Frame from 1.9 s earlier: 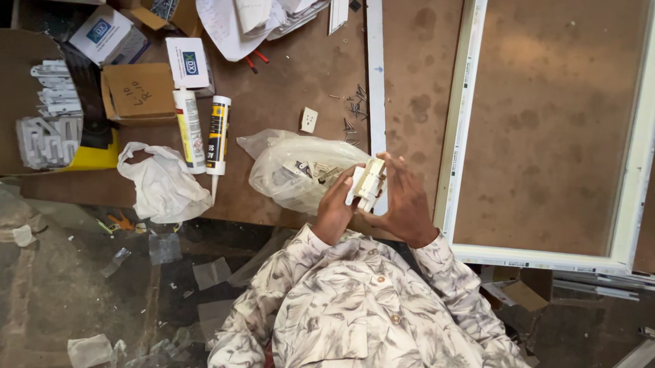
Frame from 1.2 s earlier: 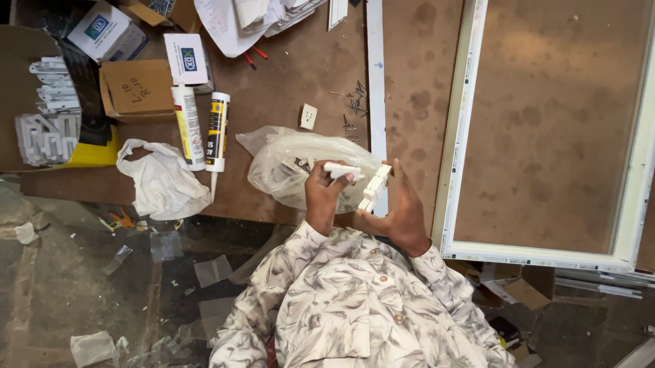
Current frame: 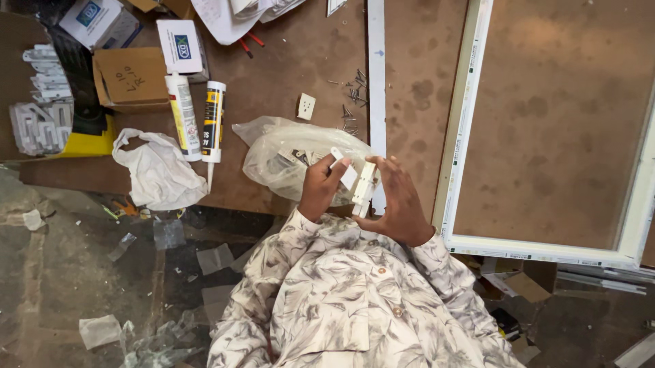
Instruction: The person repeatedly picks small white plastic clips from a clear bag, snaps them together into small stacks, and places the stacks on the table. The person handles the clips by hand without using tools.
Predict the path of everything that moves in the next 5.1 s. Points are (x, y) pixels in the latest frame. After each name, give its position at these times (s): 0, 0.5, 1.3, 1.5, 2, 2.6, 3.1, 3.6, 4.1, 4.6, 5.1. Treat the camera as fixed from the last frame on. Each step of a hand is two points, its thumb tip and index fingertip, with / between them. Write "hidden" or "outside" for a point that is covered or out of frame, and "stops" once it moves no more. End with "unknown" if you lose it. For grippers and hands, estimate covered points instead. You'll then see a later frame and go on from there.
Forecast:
stack of white plastic clips: (364, 189) (371, 181) (378, 174) (377, 174) (378, 174) (375, 171) (366, 171) (365, 170) (367, 168) stops
small white plastic clip: (344, 169) (360, 155) (368, 173) (365, 171) (360, 165) (353, 158) hidden hidden hidden hidden hidden
left hand: (344, 164)/(349, 165) (361, 169)/(368, 165) (370, 167)/(374, 151) (369, 169)/(375, 152) (367, 168)/(377, 158) (346, 140)/(369, 138) (351, 147)/(376, 151) (352, 146)/(376, 150) (361, 167)/(378, 149) (358, 145)/(382, 155) (364, 158)/(382, 156)
right hand: (355, 216)/(381, 157) (365, 210)/(384, 148) (368, 204)/(396, 139) (367, 203)/(397, 137) (369, 201)/(397, 137) (365, 200)/(390, 135) (352, 199)/(369, 137) (350, 198)/(369, 136) (357, 198)/(377, 132) stops

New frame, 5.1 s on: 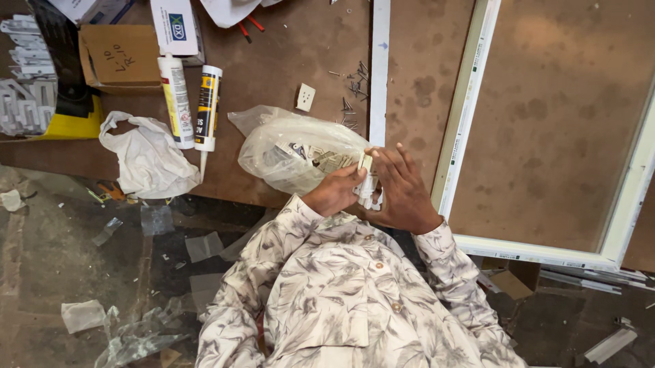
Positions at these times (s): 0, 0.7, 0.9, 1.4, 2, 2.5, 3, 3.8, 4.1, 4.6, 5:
stack of white plastic clips: (367, 181) (366, 179) (366, 179) (369, 182) (364, 186) (363, 192) (358, 197) (368, 190) (362, 200) (367, 191) (365, 184)
small white plastic clip: hidden hidden hidden hidden hidden hidden hidden hidden hidden (332, 168) (355, 185)
left hand: (362, 170)/(379, 168) (363, 169)/(380, 167) (364, 168)/(379, 164) (360, 165)/(381, 169) (359, 195)/(372, 197) (356, 202)/(368, 204) (351, 208)/(362, 209) (320, 135)/(317, 127) (326, 179)/(320, 180) (343, 179)/(348, 161) (351, 161)/(377, 164)
right hand: (354, 208)/(375, 150) (351, 207)/(375, 150) (351, 204)/(372, 151) (355, 204)/(379, 152) (354, 211)/(375, 155) (356, 218)/(374, 160) (349, 224)/(367, 167) (356, 215)/(388, 163) (349, 226)/(375, 173) (354, 217)/(385, 159) (347, 205)/(378, 156)

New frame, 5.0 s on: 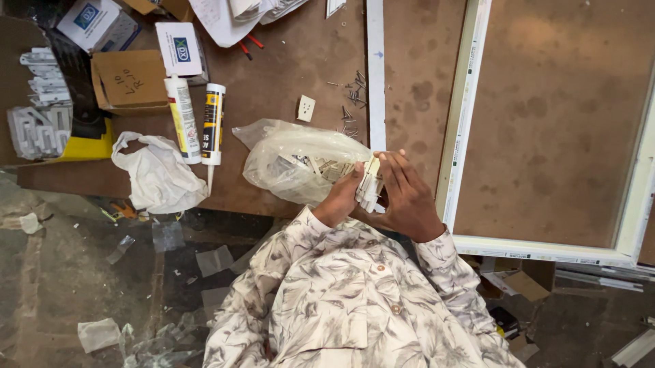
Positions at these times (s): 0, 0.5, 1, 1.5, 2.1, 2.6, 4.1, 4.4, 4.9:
stack of white plastic clips: (370, 184) (373, 181) (383, 177) (381, 170) (371, 177) (381, 172) (378, 175) (378, 175) (389, 172)
small white plastic clip: (361, 186) (362, 183) (357, 164) (362, 169) (363, 174) (364, 178) (365, 185) (366, 184) (360, 168)
left hand: (356, 163)/(382, 165) (357, 163)/(380, 167) (336, 154)/(343, 159) (357, 167)/(367, 157) (354, 162)/(373, 160) (359, 163)/(377, 153) (365, 165)/(384, 172) (366, 166)/(384, 173) (354, 156)/(372, 148)
right hand: (354, 204)/(381, 154) (358, 205)/(389, 153) (364, 197)/(406, 151) (362, 193)/(406, 144) (354, 202)/(388, 147) (368, 195)/(401, 145) (367, 201)/(391, 141) (372, 204)/(387, 143) (378, 196)/(404, 141)

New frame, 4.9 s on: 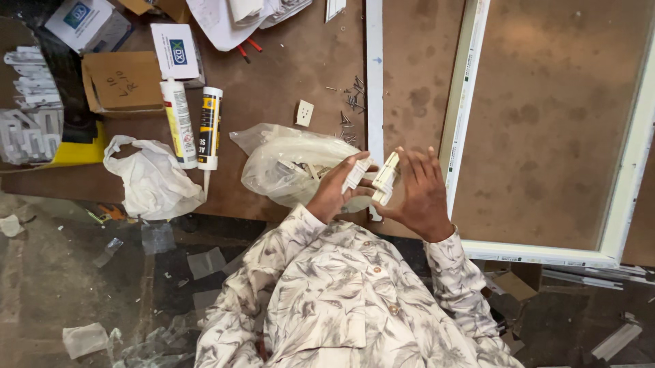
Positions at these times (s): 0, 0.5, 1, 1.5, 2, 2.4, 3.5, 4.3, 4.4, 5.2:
stack of white plastic clips: (386, 179) (377, 184) (374, 185) (384, 181) (379, 182) (390, 181) (378, 185) (409, 185) (409, 186) (374, 191)
small white plastic clip: (356, 174) (356, 166) (363, 185) (359, 162) (365, 175) (369, 175) (366, 182) (374, 184) (374, 184) (365, 186)
left hand: (351, 162)/(368, 154) (354, 177)/(364, 154) (364, 175)/(368, 190) (355, 161)/(354, 171) (370, 177)/(375, 168) (365, 173)/(373, 167) (364, 176)/(376, 172) (367, 180)/(379, 176) (365, 181)/(378, 178) (366, 187)/(374, 177)
right hand: (375, 202)/(400, 149) (366, 208)/(389, 154) (365, 213)/(383, 154) (372, 205)/(399, 151) (369, 209)/(397, 153) (374, 206)/(408, 151) (368, 211)/(396, 156) (393, 208)/(430, 154) (393, 209)/(430, 155) (363, 220)/(387, 165)

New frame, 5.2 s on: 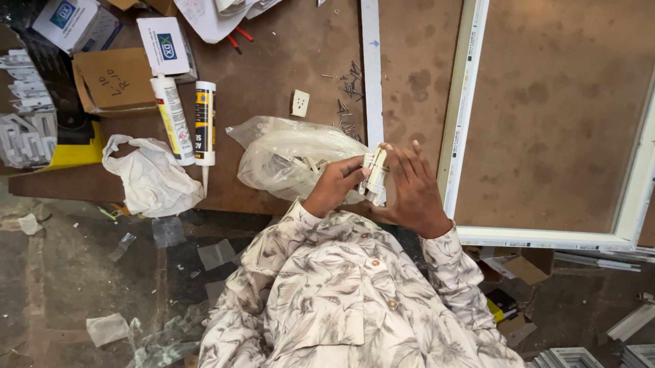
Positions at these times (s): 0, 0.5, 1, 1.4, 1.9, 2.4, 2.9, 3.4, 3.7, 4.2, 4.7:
stack of white plastic clips: (376, 175) (384, 173) (392, 173) (377, 172) (377, 173) (379, 175) (380, 177) (380, 176) (379, 179) (377, 179) (374, 178)
small white plastic clip: (366, 170) (369, 165) (361, 160) (356, 154) hidden hidden hidden hidden hidden hidden hidden
left hand: (367, 170)/(376, 161) (361, 164)/(374, 159) (355, 172)/(362, 169) (355, 174)/(361, 148) (363, 167)/(372, 157) (368, 168)/(371, 165) stops
right hand: (364, 204)/(387, 147) (374, 200)/(401, 144) (379, 198)/(410, 140) (371, 199)/(396, 141) (368, 200)/(394, 141) (371, 203)/(394, 142) (372, 205)/(396, 144) (372, 206)/(396, 145) (370, 208)/(390, 146) (366, 213)/(389, 144) (359, 213)/(384, 141)

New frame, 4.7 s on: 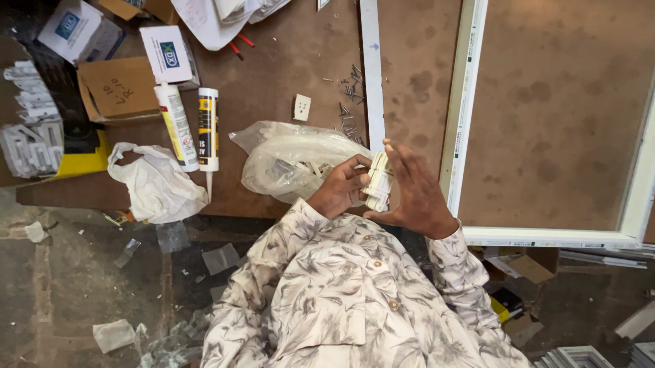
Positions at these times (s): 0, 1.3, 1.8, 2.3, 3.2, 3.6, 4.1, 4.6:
stack of white plastic clips: (378, 181) (386, 175) (358, 182) (357, 185) (348, 154) (336, 159) (342, 166) (351, 165)
right hand: (364, 215)/(388, 144) (362, 202)/(395, 140) (342, 210)/(369, 147) (341, 210)/(366, 150) (352, 170)/(363, 141) (376, 153)/(380, 142) (360, 164)/(359, 155) (367, 169)/(366, 154)

